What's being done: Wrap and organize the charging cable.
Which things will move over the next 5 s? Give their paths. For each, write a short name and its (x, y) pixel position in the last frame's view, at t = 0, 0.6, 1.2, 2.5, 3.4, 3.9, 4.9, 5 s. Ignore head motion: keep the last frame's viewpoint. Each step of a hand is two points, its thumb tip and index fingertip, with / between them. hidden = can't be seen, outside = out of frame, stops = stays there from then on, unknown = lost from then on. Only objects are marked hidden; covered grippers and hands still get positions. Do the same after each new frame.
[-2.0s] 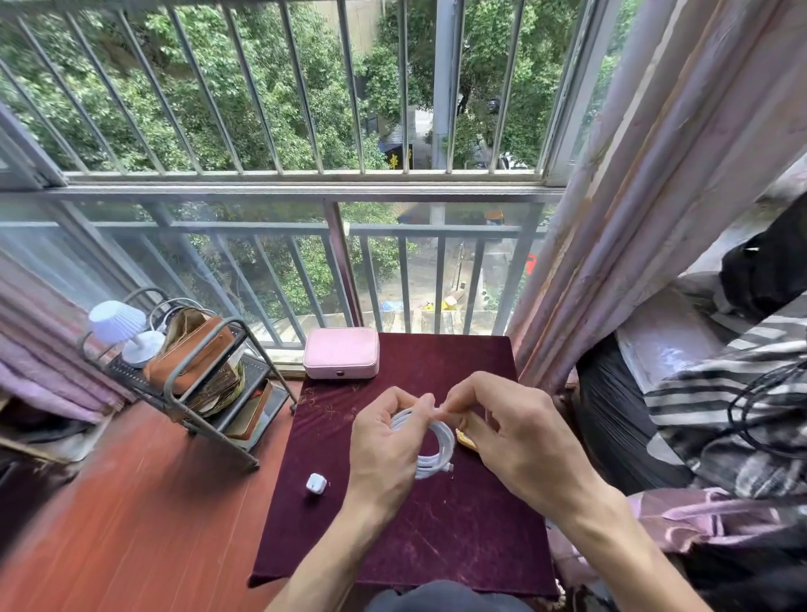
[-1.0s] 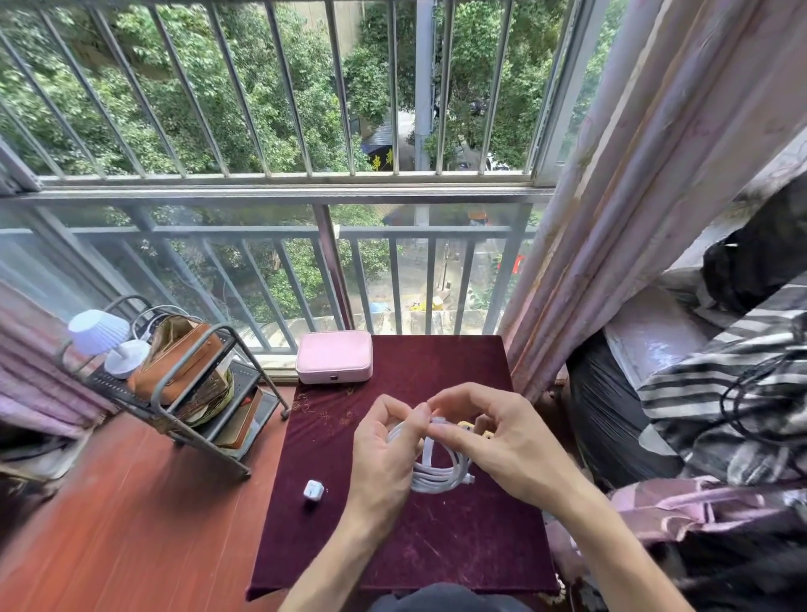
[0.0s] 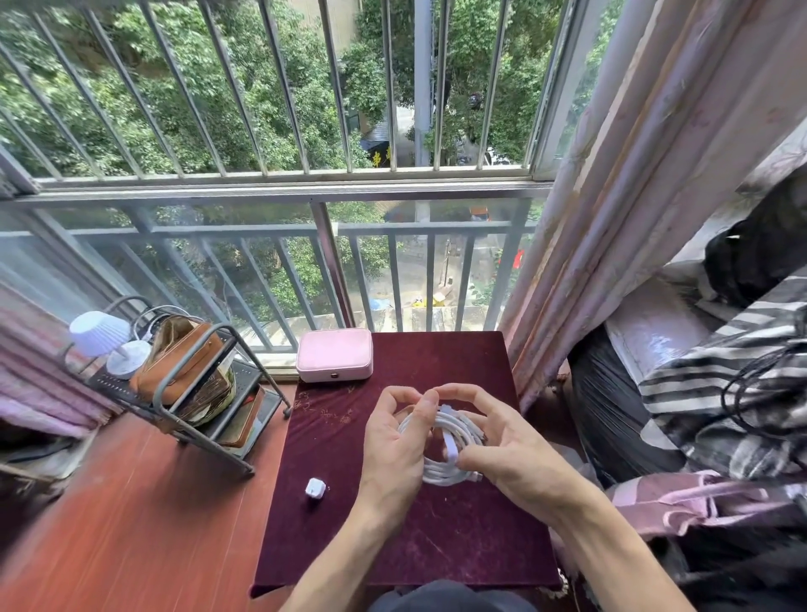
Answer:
coiled white charging cable with tie: (448, 448) (449, 452) (449, 459) (465, 465) (467, 466) (458, 453) (465, 458) (464, 459)
left hand: (435, 397)/(425, 406) (437, 401)/(428, 409) (431, 409)/(426, 419) (441, 411)/(457, 443) (442, 401)/(471, 431) (424, 390)/(454, 430) (441, 396)/(465, 426) (441, 396)/(464, 426)
right hand: (450, 467)/(427, 398) (433, 458)/(429, 403) (422, 456)/(431, 423) (460, 400)/(464, 395) (448, 421)/(460, 466) (440, 474)/(443, 442) (460, 431)/(464, 427) (459, 430)/(465, 428)

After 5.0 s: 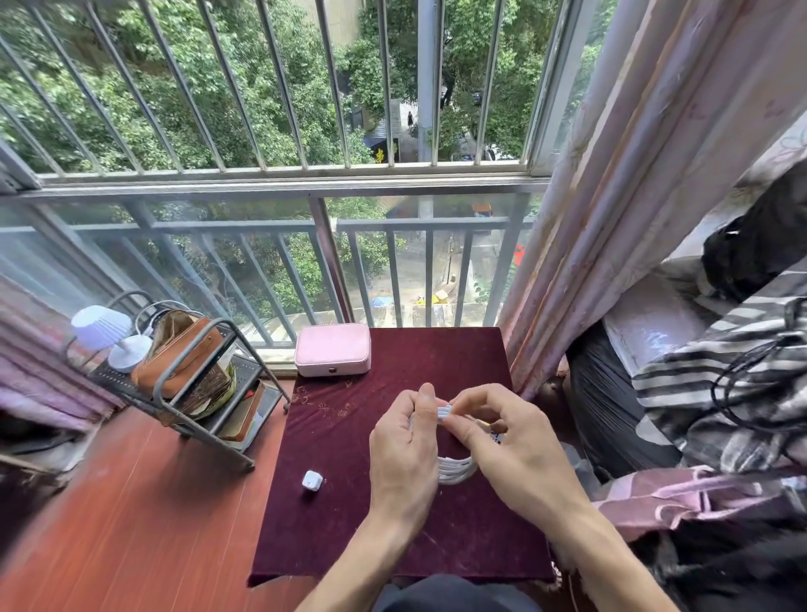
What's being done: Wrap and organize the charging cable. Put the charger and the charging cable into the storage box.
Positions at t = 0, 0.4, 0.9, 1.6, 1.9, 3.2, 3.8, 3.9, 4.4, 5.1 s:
coiled white charging cable with tie: (449, 448) (448, 456) (425, 446) (429, 480) (450, 503) (472, 507) (412, 539) (385, 551) outside (26, 598)
white cube charger: (311, 481) (311, 481) (311, 481) (311, 481) (311, 481) (344, 503) outside outside outside outside
left hand: (427, 386)/(451, 415) (415, 399)/(446, 423) (389, 416)/(413, 410) (393, 491)/(403, 481) (345, 563)/(354, 569) (360, 505)/(344, 502) outside outside outside outside
right hand: (445, 420)/(450, 417) (439, 432)/(448, 414) (441, 467)/(423, 468) (435, 487)/(432, 502) (455, 509)/(453, 521) (474, 511)/(474, 522) (416, 544)/(435, 562) (391, 555)/(411, 571) outside (20, 605)/outside

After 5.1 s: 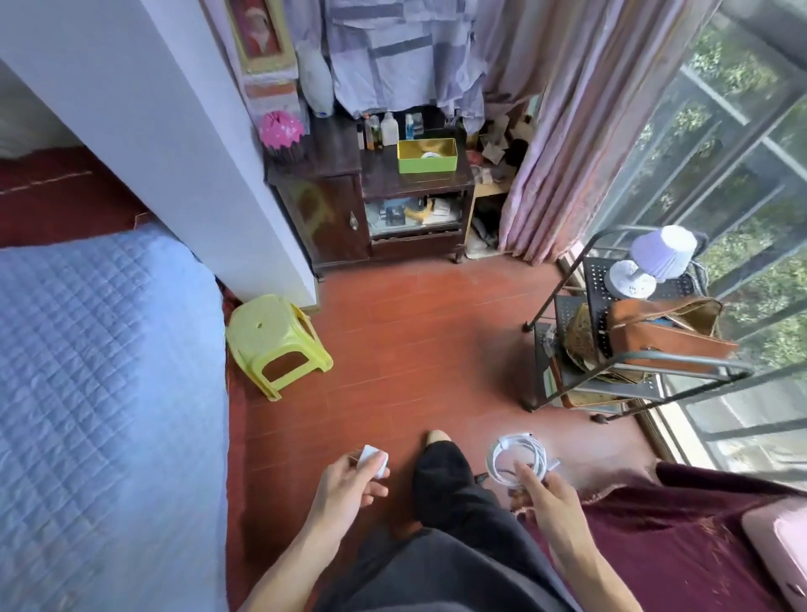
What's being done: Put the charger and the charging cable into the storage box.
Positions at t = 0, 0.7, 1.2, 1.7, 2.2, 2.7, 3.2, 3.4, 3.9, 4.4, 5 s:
coiled white charging cable with tie: (517, 459) (470, 270) (452, 200) (483, 139) (479, 94) (451, 76) (436, 99) (433, 119) (430, 145) (432, 147) (440, 150)
white cube charger: (373, 461) (360, 277) (354, 186) (404, 127) (403, 90) (392, 58) (388, 72) (385, 85) (392, 103) (392, 107) (399, 99)
left hand: (380, 457)/(384, 469) (364, 275)/(369, 296) (360, 189)/(362, 204) (408, 131)/(408, 144) (405, 96)/(404, 107) (396, 63)/(396, 79) (392, 81)/(390, 92) (388, 91)/(387, 102) (393, 115)/(392, 123) (393, 116)/(391, 129) (401, 108)/(399, 123)
right hand: (516, 465)/(510, 484) (470, 276)/(465, 288) (452, 204)/(448, 217) (482, 140)/(482, 153) (479, 96)/(478, 109) (451, 79)/(447, 90) (439, 98)/(437, 114) (436, 123)/(434, 130) (429, 149)/(435, 155) (432, 145)/(439, 153) (437, 158)/(440, 160)

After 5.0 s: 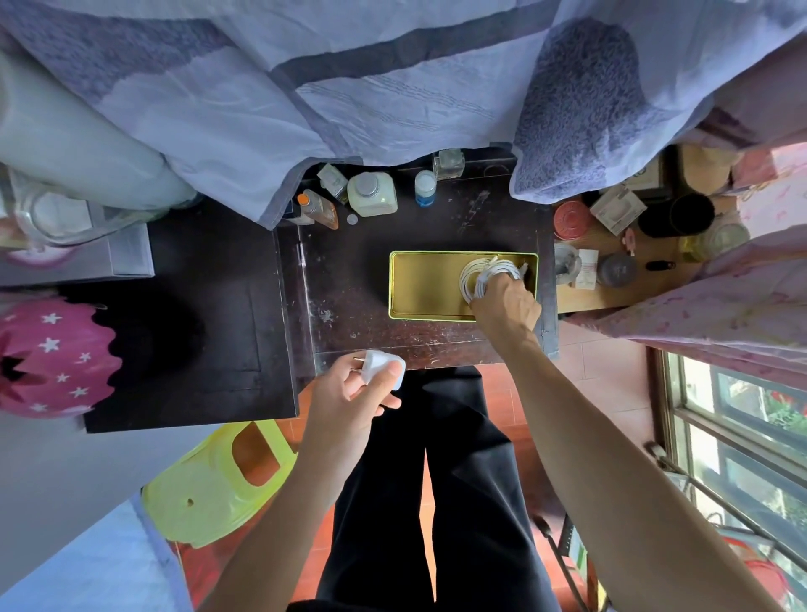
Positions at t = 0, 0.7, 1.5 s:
white cube charger: (383, 368) (408, 353) (435, 288)
left hand: (391, 365)/(388, 360) (426, 365)/(410, 341) (420, 290)/(425, 268)
right hand: (488, 302)/(494, 296) (496, 320)/(491, 333) (521, 400)/(515, 409)

